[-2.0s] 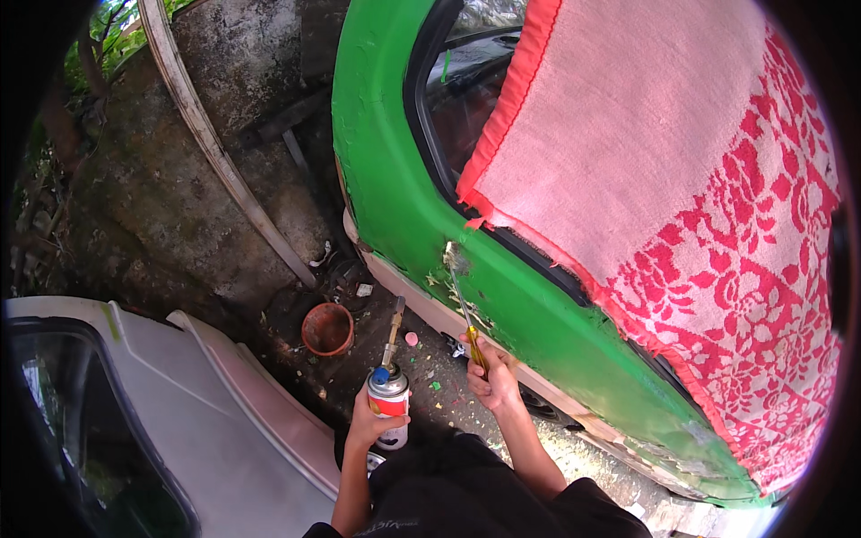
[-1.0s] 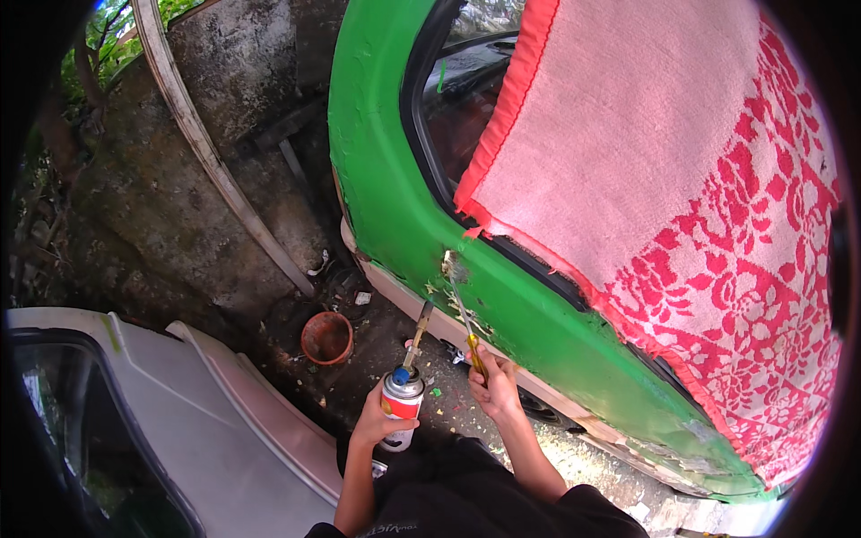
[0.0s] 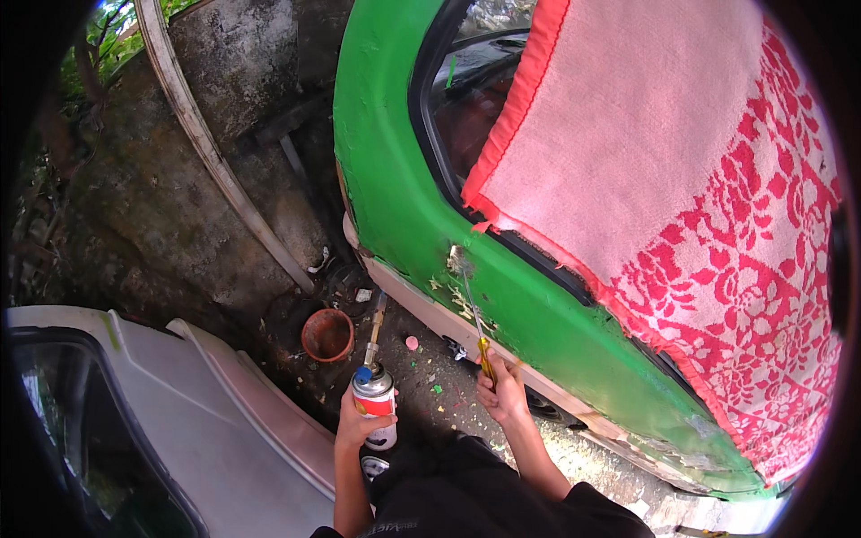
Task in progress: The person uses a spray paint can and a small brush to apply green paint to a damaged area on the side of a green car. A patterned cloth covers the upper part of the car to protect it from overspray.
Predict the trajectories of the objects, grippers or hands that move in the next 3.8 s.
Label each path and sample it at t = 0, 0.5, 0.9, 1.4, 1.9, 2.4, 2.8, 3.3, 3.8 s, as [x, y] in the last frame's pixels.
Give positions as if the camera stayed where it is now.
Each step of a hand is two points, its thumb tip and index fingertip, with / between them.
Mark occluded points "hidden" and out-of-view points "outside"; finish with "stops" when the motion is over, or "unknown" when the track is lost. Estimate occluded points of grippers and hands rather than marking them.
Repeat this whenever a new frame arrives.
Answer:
gas canister with blowtorch nozzle: [375, 399] [387, 403] [387, 400] [387, 393] [389, 386] [382, 386] [380, 385] [379, 387] [376, 393]
left hand: [397, 419]/[383, 383] [408, 426]/[393, 388] [405, 421]/[394, 382] [405, 415]/[396, 375] [406, 411]/[400, 372] [399, 410]/[393, 371] [395, 408]/[391, 369] [395, 413]/[391, 373] [391, 416]/[386, 376]
right hand: [490, 344]/[476, 358] [485, 343]/[468, 356] [480, 340]/[464, 353] [492, 349]/[475, 362] [494, 347]/[478, 353] [490, 345]/[474, 352] [492, 347]/[473, 339] [489, 340]/[469, 333] [487, 341]/[467, 333]

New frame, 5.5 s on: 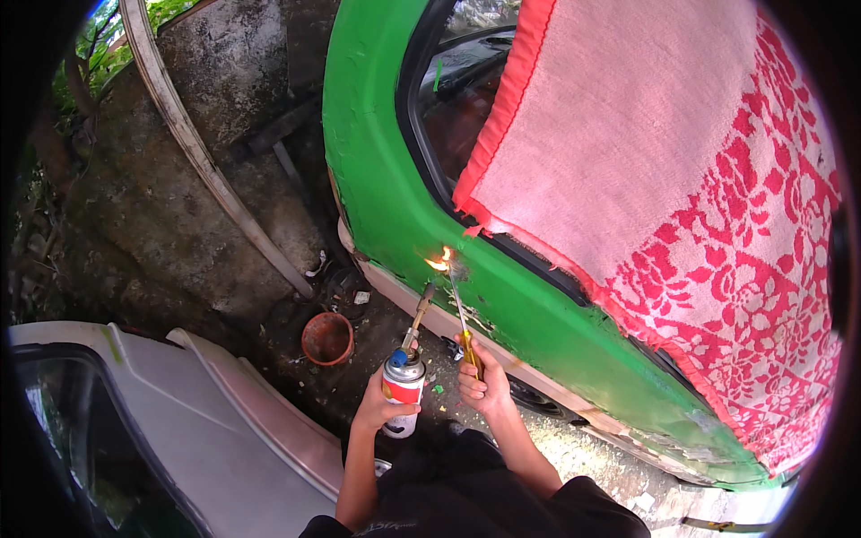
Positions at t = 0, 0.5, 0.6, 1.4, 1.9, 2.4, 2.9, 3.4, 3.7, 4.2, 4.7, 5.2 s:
gas canister with blowtorch nozzle: [402, 386] [356, 399] [354, 400] [363, 394] [361, 399] [359, 398] [359, 401] [361, 399] [363, 394] [361, 393] [364, 391] [384, 402]
yellow-handled screwdriver: [465, 332] [484, 325] [487, 322] [505, 303] [482, 276] [486, 267] [497, 281] [490, 282] [485, 282] [495, 291] [503, 319] [485, 334]
left hand: [422, 409]/[413, 369] [380, 419]/[367, 385] [377, 419]/[364, 385] [384, 416]/[372, 380] [385, 420]/[373, 383] [380, 419]/[371, 384] [382, 420]/[369, 385] [382, 419]/[374, 384] [383, 418]/[374, 383] [382, 414]/[370, 378] [386, 414]/[374, 377] [403, 424]/[394, 386]
right hand: [483, 343]/[462, 337] [497, 342]/[484, 326] [499, 346]/[490, 320] [520, 325]/[517, 305] [494, 279]/[493, 272] [498, 272]/[502, 270] [507, 275]/[506, 271] [500, 280]/[499, 279] [501, 280]/[500, 278] [506, 292]/[503, 286] [511, 330]/[508, 331] [497, 348]/[487, 332]

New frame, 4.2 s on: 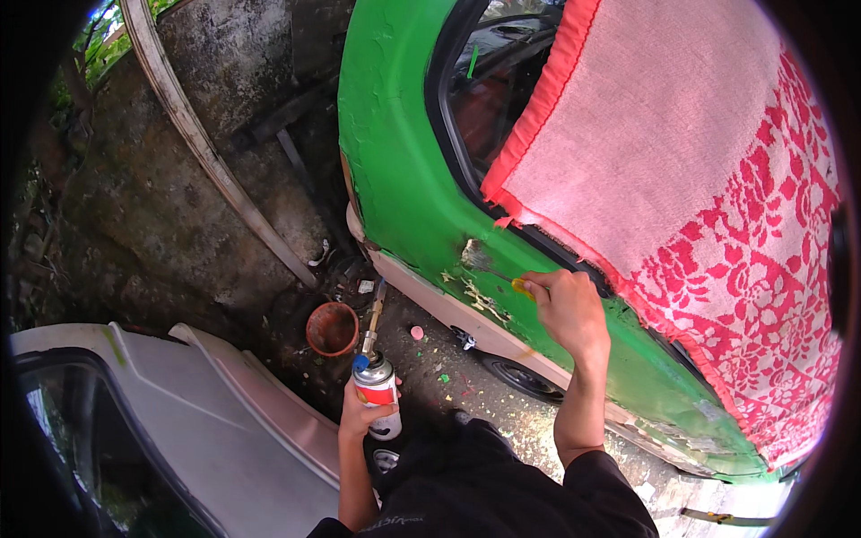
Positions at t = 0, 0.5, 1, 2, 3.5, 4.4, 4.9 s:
gas canister with blowtorch nozzle: [377, 389] [379, 387] [401, 398] [425, 388] [373, 402] stops
yellow-handled screwdriver: [517, 284] [520, 311] [503, 326] [499, 329] [483, 324] stops
left hand: [399, 409]/[386, 373] [403, 410]/[389, 372] [421, 419]/[410, 381] [444, 411]/[432, 372] [401, 419]/[380, 387] stops
right hand: [528, 285]/[524, 279] [530, 322]/[525, 323] [515, 341]/[503, 324] [510, 334]/[490, 341] [496, 336]/[483, 344] stops

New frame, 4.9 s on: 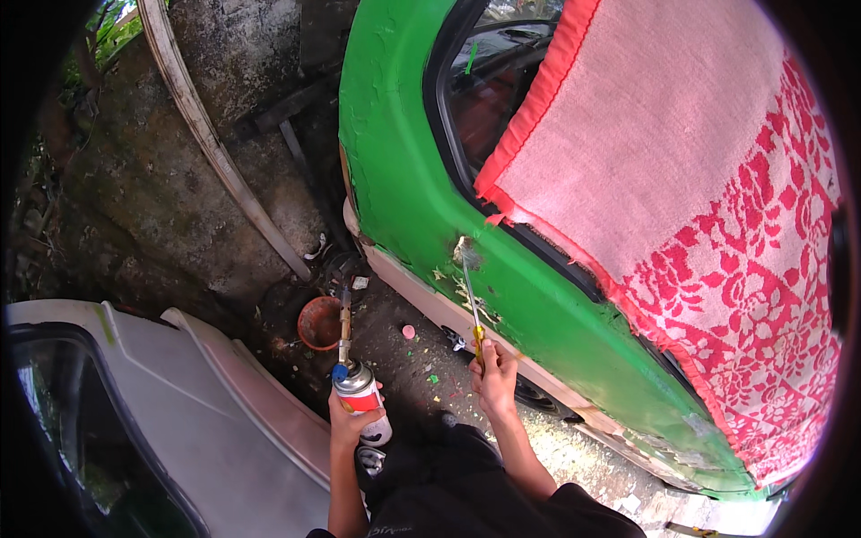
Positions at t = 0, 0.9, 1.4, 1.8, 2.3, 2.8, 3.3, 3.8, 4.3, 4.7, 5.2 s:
gas canister with blowtorch nozzle: [358, 395] [373, 393] [377, 389] [366, 394] [365, 395] [366, 391] [370, 388] [379, 391] [368, 388] [371, 392] [383, 397]
left hand: [385, 411]/[368, 378] [397, 411]/[382, 379] [398, 409]/[384, 375] [391, 411]/[372, 376] [389, 413]/[372, 380] [391, 408]/[373, 375] [395, 410]/[378, 375] [400, 411]/[385, 377] [393, 409]/[377, 373] [396, 412]/[379, 377] [408, 417]/[393, 383]

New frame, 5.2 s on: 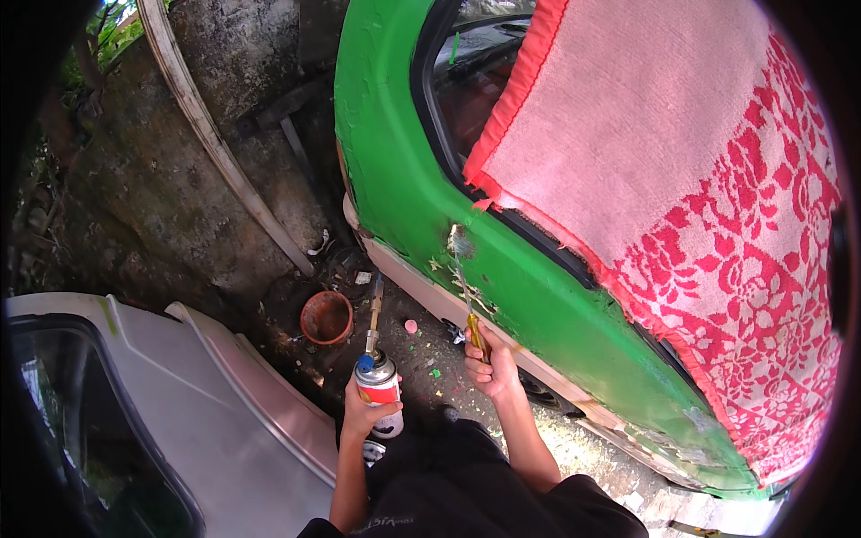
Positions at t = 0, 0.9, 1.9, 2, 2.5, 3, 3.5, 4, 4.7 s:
gas canister with blowtorch nozzle: [378, 386] [374, 389] [391, 389] [392, 391] [393, 390] [399, 394] [414, 363] [375, 374] [366, 378]
yellow-handled screwdriver: [472, 316] [480, 318] [477, 310] [480, 311] [477, 311] [485, 319] [479, 314] [498, 304] [477, 263]
left hand: [403, 407]/[388, 372] [399, 409]/[382, 374] [415, 407]/[396, 373] [417, 408]/[398, 374] [418, 407]/[397, 372] [421, 414]/[408, 376] [432, 387]/[423, 348] [398, 396]/[382, 358] [386, 397]/[371, 364]
right hand: [486, 321]/[472, 334] [491, 323]/[477, 335] [492, 316]/[479, 328] [492, 317]/[478, 328] [491, 315]/[476, 325] [496, 324]/[484, 338] [489, 323]/[476, 329] [516, 318]/[513, 289] [497, 266]/[491, 261]

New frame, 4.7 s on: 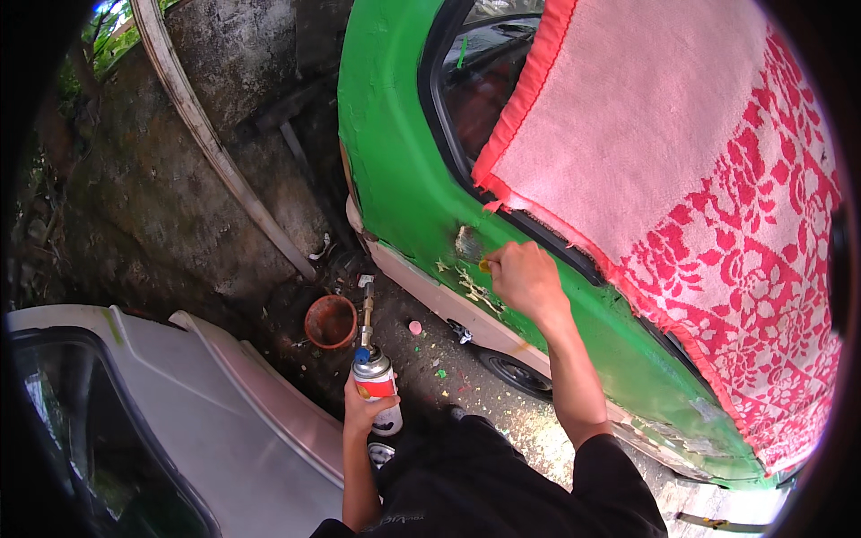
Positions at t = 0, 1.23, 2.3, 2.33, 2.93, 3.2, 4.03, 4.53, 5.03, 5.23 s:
gas canister with blowtorch nozzle: [375, 382] [372, 387] [381, 386] [382, 387] [409, 387] [428, 391] [441, 370] [436, 363] [431, 369] [427, 377]
yellow-handled screwdriver: [484, 265] [506, 267] [491, 316] [491, 321] [506, 327] [503, 323] [497, 324] [502, 335] stops
left hand: [397, 400]/[380, 368] [397, 407]/[380, 374] [402, 407]/[388, 371] [403, 408]/[389, 371] [427, 411]/[416, 372] [449, 414]/[434, 374] [459, 390]/[445, 354] [450, 384]/[444, 350] [444, 394]/[443, 359] [442, 399]/[439, 363]
right hand: [504, 267]/[498, 263] [523, 267]/[519, 263] [498, 332]/[493, 329] [496, 339]/[492, 336] [511, 341]/[512, 319] [509, 335]/[507, 318] [504, 337]/[502, 329] [510, 353]/[505, 344] [508, 347]/[502, 333] [508, 345]/[502, 328]

